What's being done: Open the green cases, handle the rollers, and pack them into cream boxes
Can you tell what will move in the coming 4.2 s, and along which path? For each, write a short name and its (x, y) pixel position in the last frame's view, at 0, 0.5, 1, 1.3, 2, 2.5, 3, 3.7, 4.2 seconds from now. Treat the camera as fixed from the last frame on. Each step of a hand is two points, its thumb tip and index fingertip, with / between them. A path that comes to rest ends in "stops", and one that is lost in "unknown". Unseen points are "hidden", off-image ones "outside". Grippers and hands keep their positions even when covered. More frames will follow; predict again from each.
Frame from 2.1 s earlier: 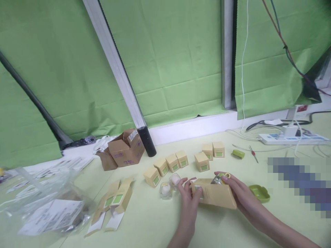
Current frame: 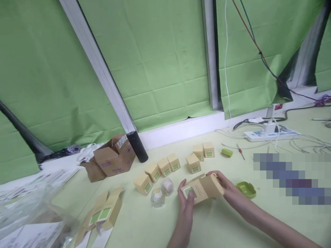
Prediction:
cream box with green label: (202, 189) (209, 201) (206, 197) (204, 198) (209, 198) (208, 200) (209, 202) (201, 179) (201, 179)
white roller ball: (158, 196) (158, 196) (158, 196) (158, 196) (158, 196) (158, 196) (158, 196) (157, 201) (210, 204)
left hand: (191, 191)/(185, 182) (208, 210)/(199, 187) (210, 213)/(200, 193) (211, 212)/(202, 195) (212, 216)/(202, 195) (211, 216)/(197, 189) (211, 212)/(203, 190) (160, 208)/(160, 192) (197, 208)/(214, 191)
right hand: (210, 183)/(208, 179) (210, 198)/(206, 195) (207, 193)/(202, 183) (208, 198)/(198, 179) (204, 186)/(202, 189) (203, 187)/(201, 190) (204, 183)/(200, 179) (211, 209)/(203, 204) (207, 194)/(203, 195)

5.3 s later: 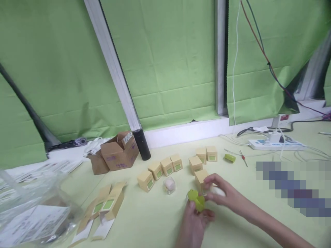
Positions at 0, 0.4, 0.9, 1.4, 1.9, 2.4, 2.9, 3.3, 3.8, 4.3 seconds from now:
green case lid: (197, 200) (203, 210) (210, 215) (207, 199) (210, 201) (212, 205) (213, 207) (213, 211) (216, 213) (194, 206)
white roller ball: (216, 192) (216, 189) (214, 201) hidden hidden hidden hidden (210, 196) (208, 200) (207, 204)
yellow ring pin: hidden hidden (224, 206) (219, 187) (212, 200) (214, 203) (210, 205) (207, 207) (203, 209) (194, 206)
left hand: (191, 203)/(202, 195) (199, 213)/(204, 200) (204, 215)/(211, 208) (201, 202)/(208, 198) (205, 204)/(211, 201) (207, 206)/(215, 209) (209, 209)/(212, 210) (212, 213)/(206, 217) (208, 212)/(202, 209) (182, 188)/(197, 189)
right hand: (208, 194)/(204, 186) (215, 192)/(215, 194) (223, 210)/(215, 198) (216, 189)/(214, 189) (212, 202)/(210, 202) (216, 203)/(214, 208) (215, 206)/(219, 217) (215, 208)/(218, 214) (217, 227)/(206, 198) (218, 208)/(206, 205)

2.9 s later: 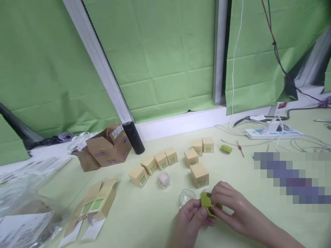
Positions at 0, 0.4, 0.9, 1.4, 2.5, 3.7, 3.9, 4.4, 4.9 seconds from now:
green case lid: (209, 204) (209, 209) (213, 212) (189, 207) (202, 225) hidden hidden (199, 226) (199, 223)
white roller ball: hidden (206, 195) (205, 198) (203, 200) (209, 215) (207, 226) (208, 228) (206, 223) (207, 223)
yellow ring pin: (206, 205) (203, 207) (199, 210) (189, 208) hidden hidden hidden hidden hidden
left hand: (205, 209)/(208, 208) (209, 214)/(202, 216) (205, 213)/(197, 209) (175, 188)/(192, 188) (199, 205)/(206, 207) (203, 220)/(210, 213) (203, 225)/(204, 224) (203, 233)/(207, 220) (205, 230)/(211, 214)
right hand: (212, 205)/(216, 217) (213, 208)/(215, 215) (214, 229)/(202, 198) (215, 205)/(202, 202) (210, 226)/(198, 207) (208, 234)/(192, 218) (210, 237)/(191, 218) (209, 233)/(198, 223) (208, 234)/(202, 236)

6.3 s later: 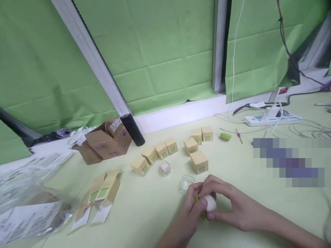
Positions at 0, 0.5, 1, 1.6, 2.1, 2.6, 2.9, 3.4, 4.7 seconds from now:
green case lid: (201, 205) (204, 208) (202, 198) (202, 205) (200, 199) (202, 200) (199, 194) (197, 198) hidden
white roller ball: (209, 204) (215, 213) (209, 190) (206, 193) (219, 197) (219, 201) (217, 189) (208, 202) (208, 206)
yellow ring pin: hidden hidden hidden hidden (201, 203) (200, 196) (199, 192) hidden hidden
left hand: (205, 200)/(204, 187) (217, 218)/(202, 184) (196, 188)/(202, 191) (197, 192)/(207, 188) (206, 204)/(198, 187) (201, 196)/(200, 192) (199, 199)/(199, 182) (205, 207)/(207, 192) (208, 204)/(213, 192)
right hand: (212, 215)/(203, 205) (223, 224)/(210, 219) (211, 194)/(205, 183) (208, 203)/(198, 186) (209, 204)/(197, 185) (208, 204)/(198, 188) (211, 199)/(203, 179) (208, 207)/(192, 194) (210, 210)/(188, 194)

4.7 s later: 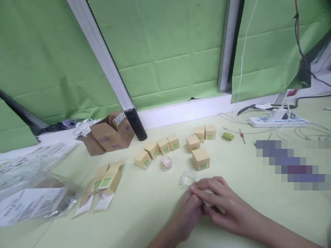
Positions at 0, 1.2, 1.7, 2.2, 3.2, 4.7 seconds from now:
green case lid: hidden (199, 186) (201, 189) (198, 184) (204, 185) (208, 190)
white roller ball: (208, 200) (200, 194) (203, 197) (202, 195) (205, 195) hidden
clear plastic case cover: (188, 180) (188, 180) (188, 180) (188, 180) (188, 180) (199, 193)
left hand: (208, 198)/(214, 187) (209, 197)/(205, 183) (214, 203)/(206, 187) (200, 185)/(201, 179) (197, 191)/(199, 173) (209, 207)/(202, 183)
right hand: (210, 204)/(189, 187) (215, 194)/(206, 190) (216, 198)/(212, 202) (214, 193)/(210, 197) (206, 205)/(197, 182) (204, 200)/(197, 179)

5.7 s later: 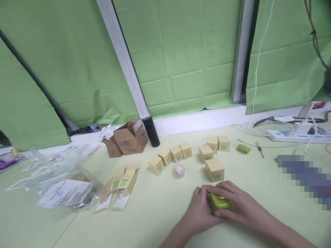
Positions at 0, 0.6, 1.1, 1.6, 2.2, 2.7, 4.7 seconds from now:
green case lid: (219, 201) (217, 205) (227, 180) (231, 174) (231, 178) hidden hidden
clear plastic case cover: (211, 205) (218, 195) (223, 187) hidden hidden hidden hidden
yellow ring pin: hidden hidden (233, 177) (234, 170) (231, 173) hidden hidden
cream box with green label: (125, 185) (128, 175) (204, 196) (220, 201) (219, 201) (217, 203) (225, 202)
left hand: (227, 221)/(217, 194) (137, 176)/(130, 173) (207, 211)/(194, 183) (231, 211)/(218, 185) (229, 204)/(216, 187) (223, 194)/(218, 184) (234, 219)/(218, 188)
right hand: (218, 213)/(205, 191) (221, 218)/(207, 197) (225, 180)/(216, 172) (228, 181)/(222, 172) (227, 180)/(225, 173) (225, 180)/(220, 191) (218, 185)/(217, 182)

